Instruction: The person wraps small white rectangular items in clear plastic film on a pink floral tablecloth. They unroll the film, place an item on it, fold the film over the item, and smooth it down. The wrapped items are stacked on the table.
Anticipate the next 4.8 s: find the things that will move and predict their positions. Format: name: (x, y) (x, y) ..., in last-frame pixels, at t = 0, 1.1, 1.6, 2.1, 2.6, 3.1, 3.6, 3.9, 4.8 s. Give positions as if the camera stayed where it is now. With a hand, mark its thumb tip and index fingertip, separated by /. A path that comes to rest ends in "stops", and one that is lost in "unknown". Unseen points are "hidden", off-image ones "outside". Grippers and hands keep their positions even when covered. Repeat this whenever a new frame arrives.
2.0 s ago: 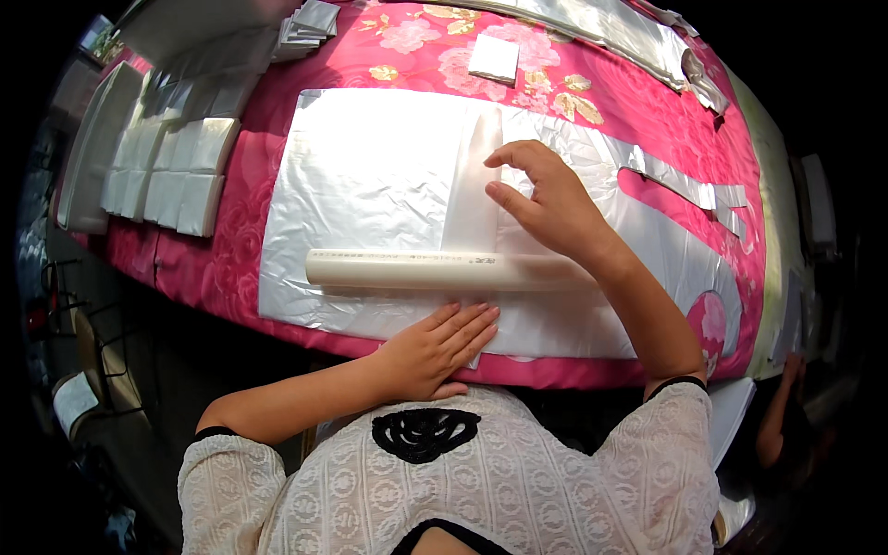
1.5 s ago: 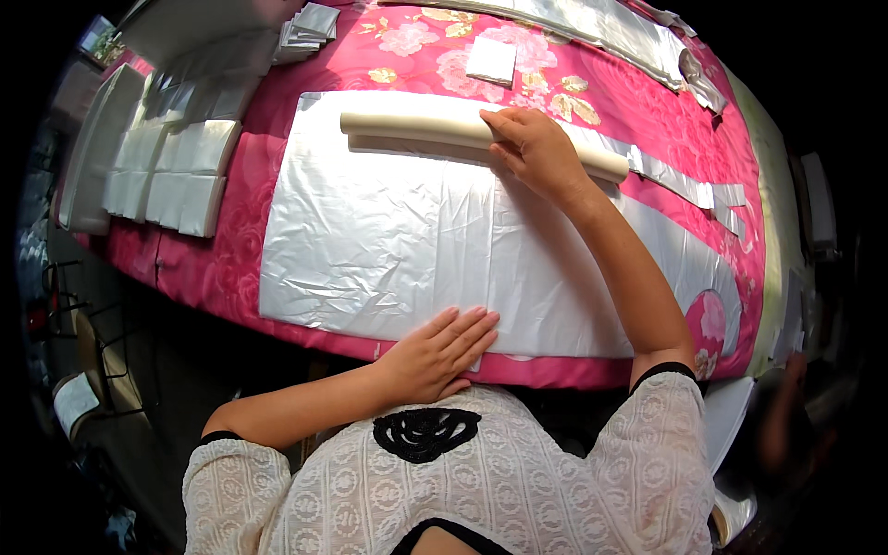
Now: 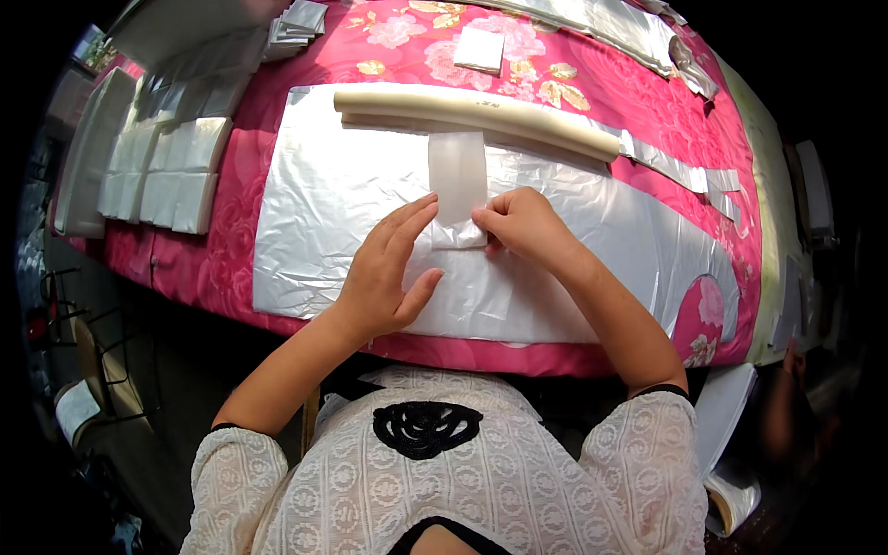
cream plastic pipe: (481, 114) (481, 114) (481, 114) (481, 114) (481, 114) (481, 114) (481, 114) (481, 114) (512, 159)
translucent white plastic bag: (458, 191) (465, 232) (456, 229) (452, 215) (463, 214) (450, 217) (325, 333) (369, 303) (497, 53)
left hand: (443, 272)/(430, 200) (445, 293)/(449, 274) (434, 282)/(443, 237) (426, 224)/(398, 175) (493, 261)/(448, 174) (441, 299)/(430, 246) (349, 364)/(360, 359) (343, 347)/(339, 324) (436, 323)/(449, 282)
right hand: (475, 215)/(486, 236) (491, 246)/(474, 233) (485, 246)/(479, 242) (471, 215)/(487, 235) (471, 220)/(488, 234) (464, 228)/(466, 189) (325, 374)/(308, 330) (390, 273)/(395, 267) (582, 247)/(591, 206)

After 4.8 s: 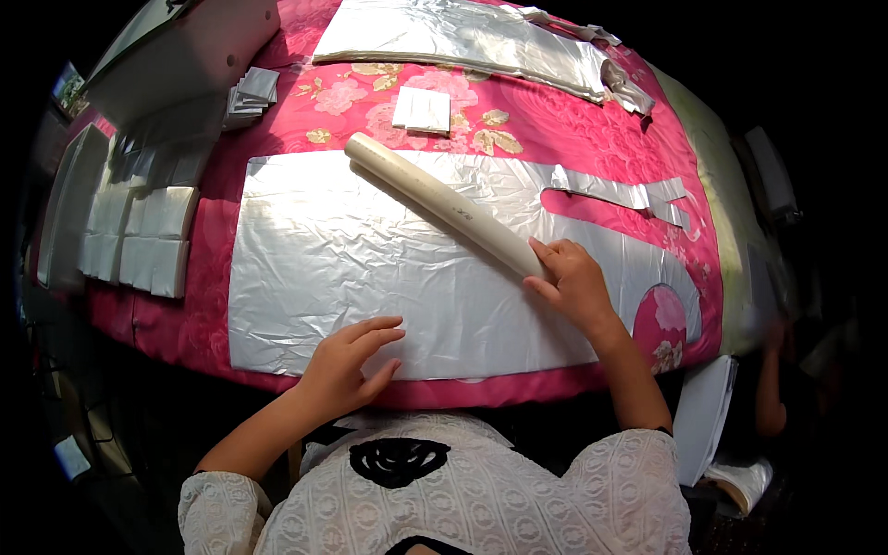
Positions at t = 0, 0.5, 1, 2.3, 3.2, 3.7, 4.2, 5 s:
cream plastic pipe: (452, 210) (524, 276) (539, 280) (537, 284) (537, 284) (560, 292) stops
translucent white plastic bag: (437, 271) (437, 271) (448, 262) (448, 274) (440, 280) (396, 265) (388, 263) (372, 263)
left hand: (396, 368)/(402, 330) (542, 363)/(541, 305) (558, 350)/(560, 306) (493, 335)/(483, 323) (489, 320)/(480, 328) (296, 284)/(292, 286) (524, 311)/(530, 261) (519, 317)/(523, 263)
right hand: (527, 282)/(531, 242) (638, 284)/(643, 263) (648, 287)/(658, 290) (489, 352)/(497, 332) (561, 381)/(575, 376) (542, 408)/(553, 402) (535, 413)/(548, 407) (564, 169)/(551, 166)

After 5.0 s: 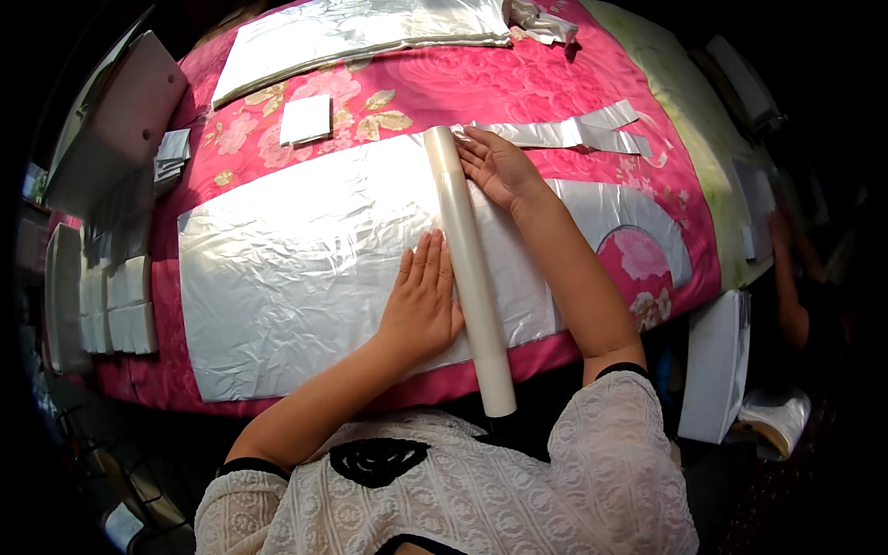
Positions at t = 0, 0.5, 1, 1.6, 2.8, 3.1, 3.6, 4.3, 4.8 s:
cream plastic pipe: (469, 265) (469, 265) (469, 265) (469, 265) (250, 325) (233, 322) (195, 346) (243, 324) (278, 368)
translucent white plastic bag: (340, 271) (348, 268) (349, 269) (322, 266) (243, 298) (231, 292) (193, 322) (245, 297) (273, 348)
right hand: (467, 127)/(459, 128) (647, 106)/(631, 104) (548, 79)/(546, 45) (202, 398)/(175, 353) (275, 352)/(249, 327) (230, 329)/(210, 304) (176, 298)/(190, 263) (216, 278)/(243, 252) (286, 225)/(297, 230)

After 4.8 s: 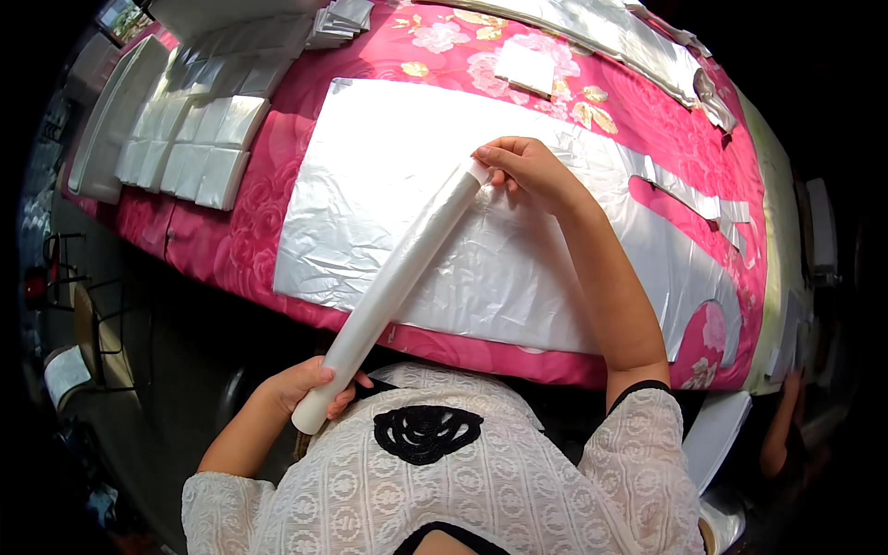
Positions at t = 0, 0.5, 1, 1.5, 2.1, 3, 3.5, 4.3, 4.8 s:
cream plastic pipe: (391, 289) (383, 322) (466, 344) (498, 279) (492, 278) (491, 197) (507, 126) stops
translucent white plastic bag: (405, 266) (473, 222) (500, 214) (492, 208) (481, 214) (481, 235) (481, 255) (485, 239) (487, 198)
left hand: (327, 373)/(367, 385) (318, 409)/(347, 406) (342, 383)/(352, 344) (450, 360)/(485, 310) (461, 386)/(488, 324) (472, 364)/(498, 322) (443, 365)/(464, 339) (454, 291)/(473, 240) (487, 303)/(483, 230)
right hand: (480, 152)/(479, 162) (561, 123)/(568, 134) (575, 115)/(577, 123) (533, 112)/(538, 118) (520, 194)/(515, 143) (488, 211)/(455, 176) (502, 263)/(472, 240) (515, 266)/(500, 249) (500, 226)/(505, 239)

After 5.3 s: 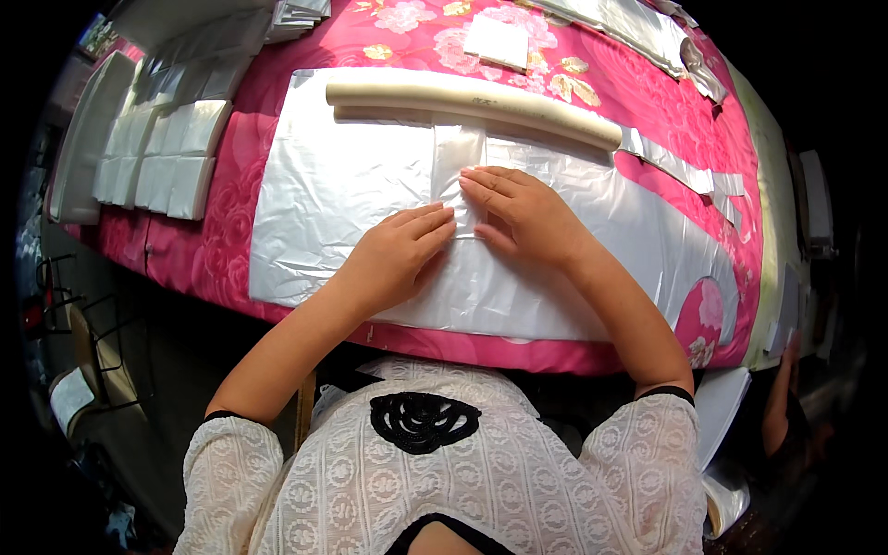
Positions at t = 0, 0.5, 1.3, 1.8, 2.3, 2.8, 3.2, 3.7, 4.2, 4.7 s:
cream plastic pipe: (479, 105) (479, 105) (479, 105) (479, 105) (479, 105) (479, 105) (479, 105) (479, 105) (523, 168) (582, 242)
translucent white plastic bag: (457, 187) (467, 233) (452, 207) (467, 204) (464, 207) (413, 282) (378, 336) (520, 52) (534, 52) (534, 52)
left hand: (440, 252)/(455, 222) (445, 309)/(456, 278) (433, 216)/(408, 172) (470, 248)/(468, 184) (487, 258)/(452, 166) (351, 353)/(364, 351) (346, 346)/(348, 330) (361, 348)/(363, 318) (451, 323)/(474, 284) (585, 351)/(597, 290)
right hand: (483, 223)/(465, 183) (492, 248)/(469, 236) (474, 210)/(487, 231) (473, 206)/(484, 225) (505, 243)/(516, 217) (350, 297)/(351, 227) (390, 322)/(386, 313) (524, 60)/(541, 66) (568, 281)/(586, 263) (708, 278)/(716, 264)

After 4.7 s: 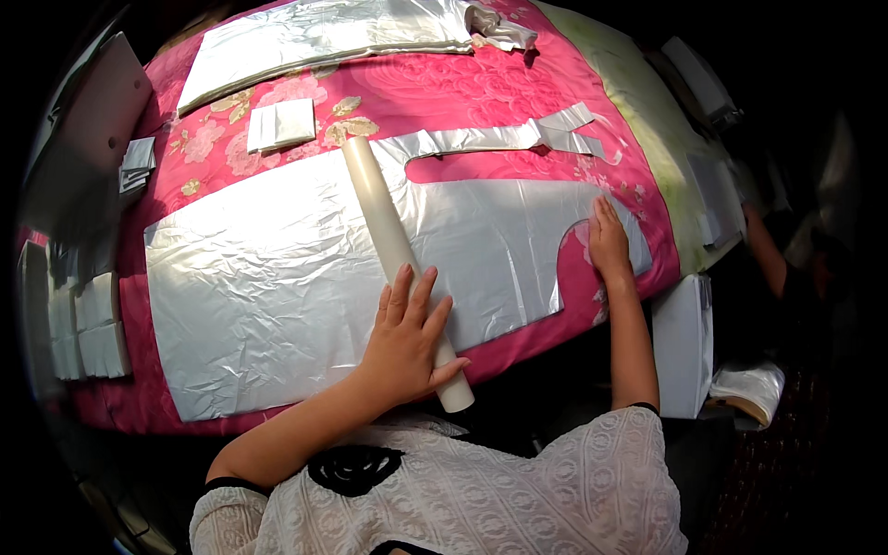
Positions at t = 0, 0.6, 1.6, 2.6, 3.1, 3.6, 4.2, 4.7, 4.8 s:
cream plastic pipe: (400, 268) (412, 272) (426, 286) (417, 279) (417, 279) (417, 279) (422, 280) (248, 344) (216, 355)
translucent white plastic bag: (368, 271) (375, 269) (312, 287) (305, 280) (301, 286) (290, 277) (279, 293) (228, 312) (208, 317)
left hand: (462, 361)/(445, 301) (464, 339)/(453, 288) (229, 286)/(233, 255) (399, 322)/(387, 263) (398, 324)/(387, 264) (409, 305)/(395, 256) (422, 317)/(399, 256) (200, 390)/(176, 350) (195, 422)/(177, 386)
right hand: (591, 218)/(595, 199) (494, 276)/(504, 269) (452, 404)/(470, 397) (452, 114)/(432, 117) (615, 82)/(604, 72) (171, 328)/(165, 307) (449, 310)/(428, 265) (263, 484)/(246, 458) (234, 422)/(212, 397)

